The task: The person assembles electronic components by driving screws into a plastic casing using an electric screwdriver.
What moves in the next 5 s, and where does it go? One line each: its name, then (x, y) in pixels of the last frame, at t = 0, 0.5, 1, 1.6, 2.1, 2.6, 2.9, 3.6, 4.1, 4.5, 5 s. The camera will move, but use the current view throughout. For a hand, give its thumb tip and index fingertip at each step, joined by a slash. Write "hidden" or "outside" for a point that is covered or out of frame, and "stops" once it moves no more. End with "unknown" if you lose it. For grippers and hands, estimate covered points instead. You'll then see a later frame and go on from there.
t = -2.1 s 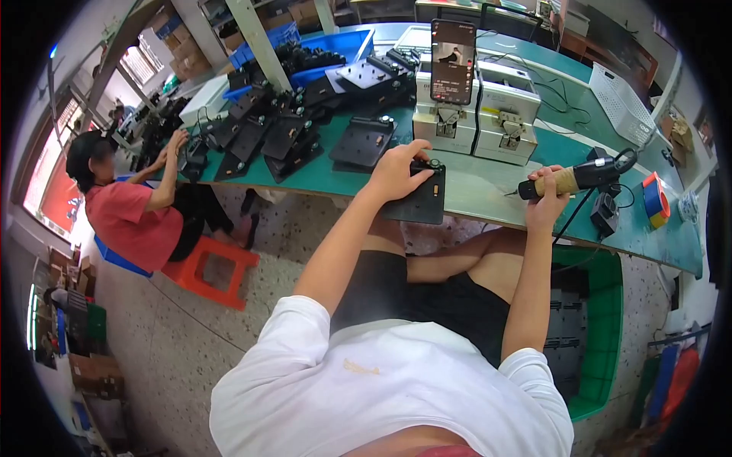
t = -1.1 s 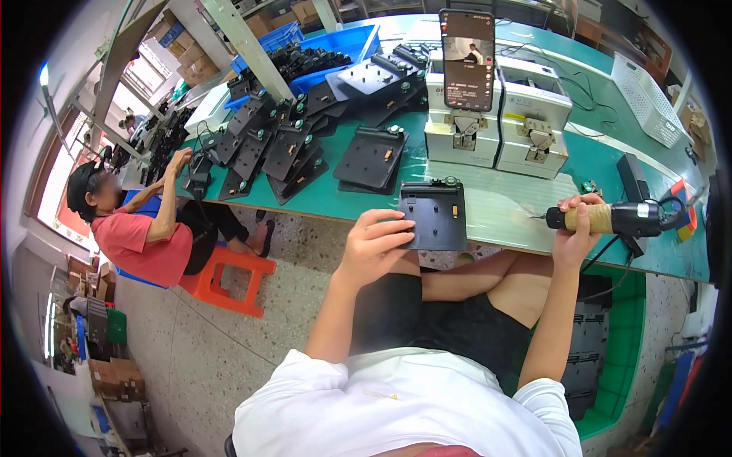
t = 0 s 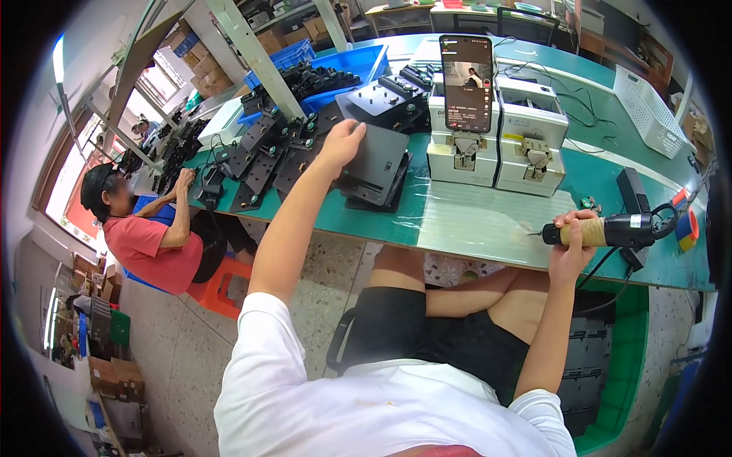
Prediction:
black plastic casing plate: (296, 167) (296, 167) (296, 167) (296, 167) (296, 167) (296, 167) (296, 167) (300, 164) (302, 163) (300, 159) (335, 125)
left hand: (364, 124)/(367, 131) (360, 145)/(354, 144) (367, 153)/(365, 152) (414, 176)/(381, 143) (410, 178)/(384, 147) (372, 145)/(356, 106) (313, 159)/(291, 123) unknown

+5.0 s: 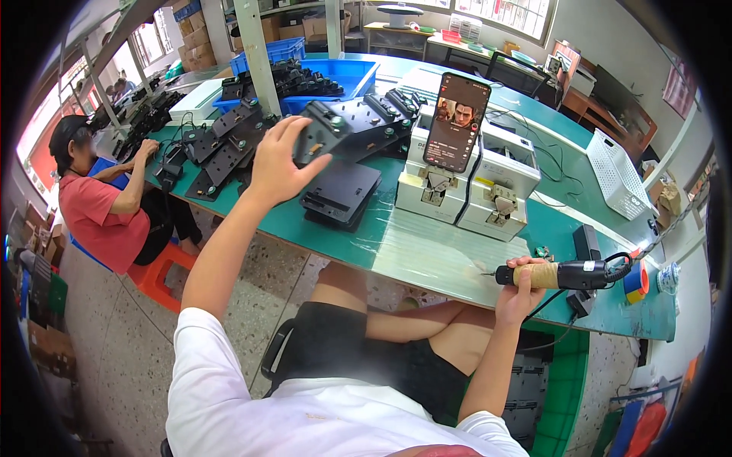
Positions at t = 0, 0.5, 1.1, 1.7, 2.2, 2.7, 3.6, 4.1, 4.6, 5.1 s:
electric screwdriver with taped grip: (554, 275) (557, 276) (565, 274) (573, 265) (564, 253) (560, 248) (557, 232) (553, 241) (553, 245) (560, 248)
black plastic casing plate: (320, 134) (417, 250) (427, 258) (430, 258) (426, 256) (428, 255) (430, 251) (421, 254) stops
small copper-colored component: (315, 149) (411, 271) (424, 279) (431, 282) (425, 277) (426, 271) stops
left hand: (324, 155)/(306, 121) (410, 284)/(422, 243) (425, 290)/(429, 257) (429, 292)/(433, 258) (424, 287)/(429, 253) (425, 277)/(428, 247) (428, 268)/(430, 232) (406, 348)/(414, 323) (412, 353)/(412, 313) (415, 354)/(426, 318)
right hand: (522, 269)/(533, 260) (524, 271)/(536, 261) (523, 274)/(541, 262) (517, 270)/(551, 271) (508, 263)/(540, 260) (508, 253)/(539, 251) (504, 243)/(522, 244) (504, 249)/(519, 250) stops

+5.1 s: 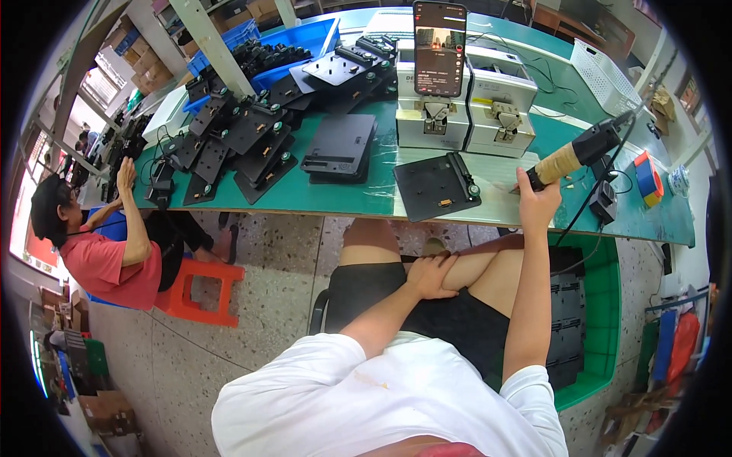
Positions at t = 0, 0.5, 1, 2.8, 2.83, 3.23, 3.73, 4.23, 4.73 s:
electric screwdriver with taped grip: (571, 155) (574, 160) (575, 158) (615, 72) (614, 60) (594, 66) (573, 69) (584, 79) (578, 81)
left hand: (453, 293)/(455, 254) (450, 291)/(478, 271) (453, 288)/(477, 260) (459, 293)/(446, 265) (459, 293)/(446, 264) (458, 292)/(446, 268) (461, 289)/(449, 261) (462, 287)/(448, 260) (465, 286)/(455, 259)
right hand: (519, 169)/(534, 169) (523, 170)/(536, 174) (523, 170)/(535, 172) (565, 79)/(591, 60) (569, 64)/(590, 47) (558, 56)/(595, 50) (556, 68)/(563, 57) (544, 67)/(579, 64) (540, 69)/(573, 69)

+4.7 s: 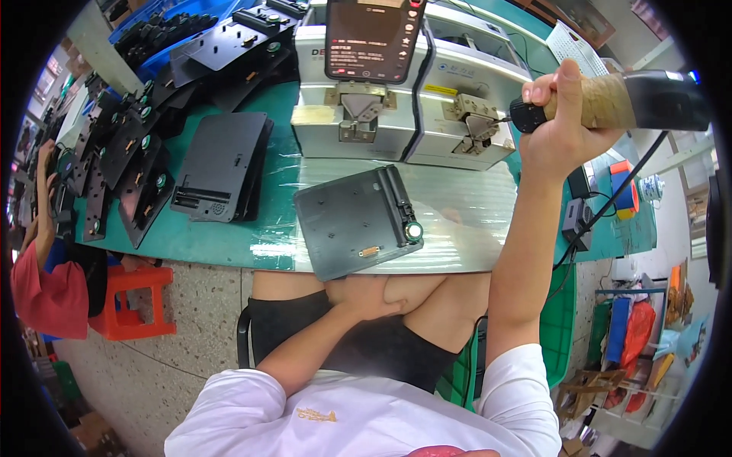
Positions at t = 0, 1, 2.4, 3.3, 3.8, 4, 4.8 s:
electric screwdriver with taped grip: (618, 102) (562, 73) (435, 188) (479, 190) (512, 183) (563, 220) (543, 314)
small copper-colored component: (369, 251) (369, 251) (369, 251) (369, 251) (382, 245) (409, 274) (423, 325)
left hand: (402, 303)/(390, 269) (404, 304)/(387, 277) (411, 306)/(402, 270) (415, 305)/(407, 266) (410, 301)/(399, 275) (420, 313)/(412, 296) (384, 329)/(402, 321)
right hand: (564, 64)/(607, 77) (499, 68)/(517, 64) (383, 194)/(407, 202) (460, 196)/(445, 203) (515, 192)/(489, 154) (567, 243)/(570, 159) (546, 349)/(558, 248)

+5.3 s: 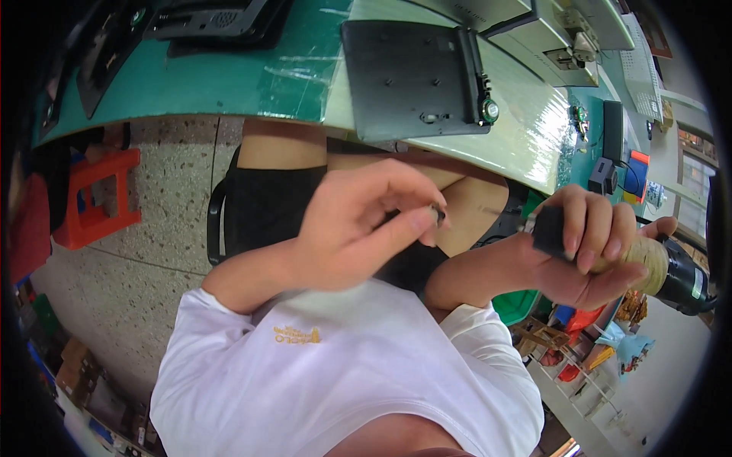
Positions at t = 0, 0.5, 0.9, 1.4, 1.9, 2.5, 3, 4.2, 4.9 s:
electric screwdriver with taped grip: (646, 265) (633, 186) (624, 178) (620, 176) (623, 175) (625, 175) (624, 175) (622, 294) (565, 383)
small copper-colored component: (438, 214) (429, 100) (433, 108) (431, 92) (426, 72) (440, 83) (440, 112) (445, 122) (445, 122)
left hand: (419, 213)/(434, 194) (423, 104)/(439, 94) (423, 108)/(440, 101) (418, 85)/(438, 81) (414, 68)/(426, 63) (424, 89)/(446, 80) (418, 110)/(440, 105) (466, 239)/(492, 228) (391, 312)/(396, 305)
right hand: (643, 286)/(671, 215) (621, 148)/(613, 153) (610, 141)/(617, 148) (603, 137)/(606, 143) (601, 133)/(599, 137) (606, 133)/(606, 148) (604, 131)/(604, 142) (610, 284)/(645, 249) (534, 394)/(600, 339)

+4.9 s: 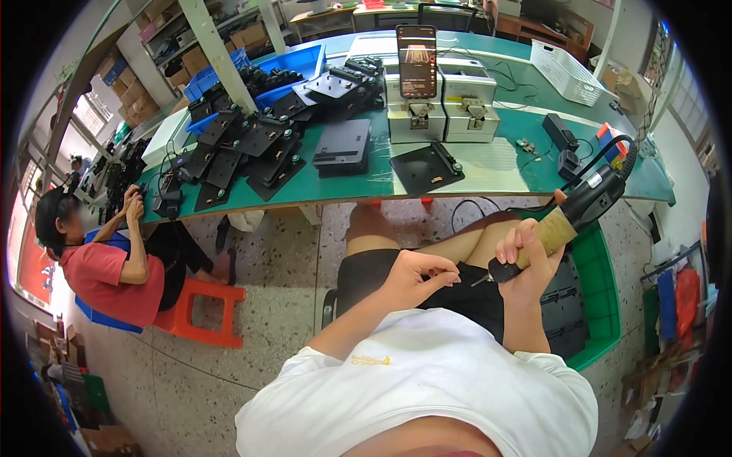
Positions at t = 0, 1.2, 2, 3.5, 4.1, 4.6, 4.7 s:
electric screwdriver with taped grip: (562, 223) (557, 230) (559, 232) (553, 232) (550, 233) stops
left hand: (453, 277)/(455, 272) (464, 292)/(461, 283) (459, 285)/(463, 284) (467, 299)/(463, 291) stops
right hand: (528, 226)/(556, 190) (545, 232)/(534, 231) (547, 236)/(528, 248) (533, 237)/(524, 244) (538, 242)/(521, 252) stops

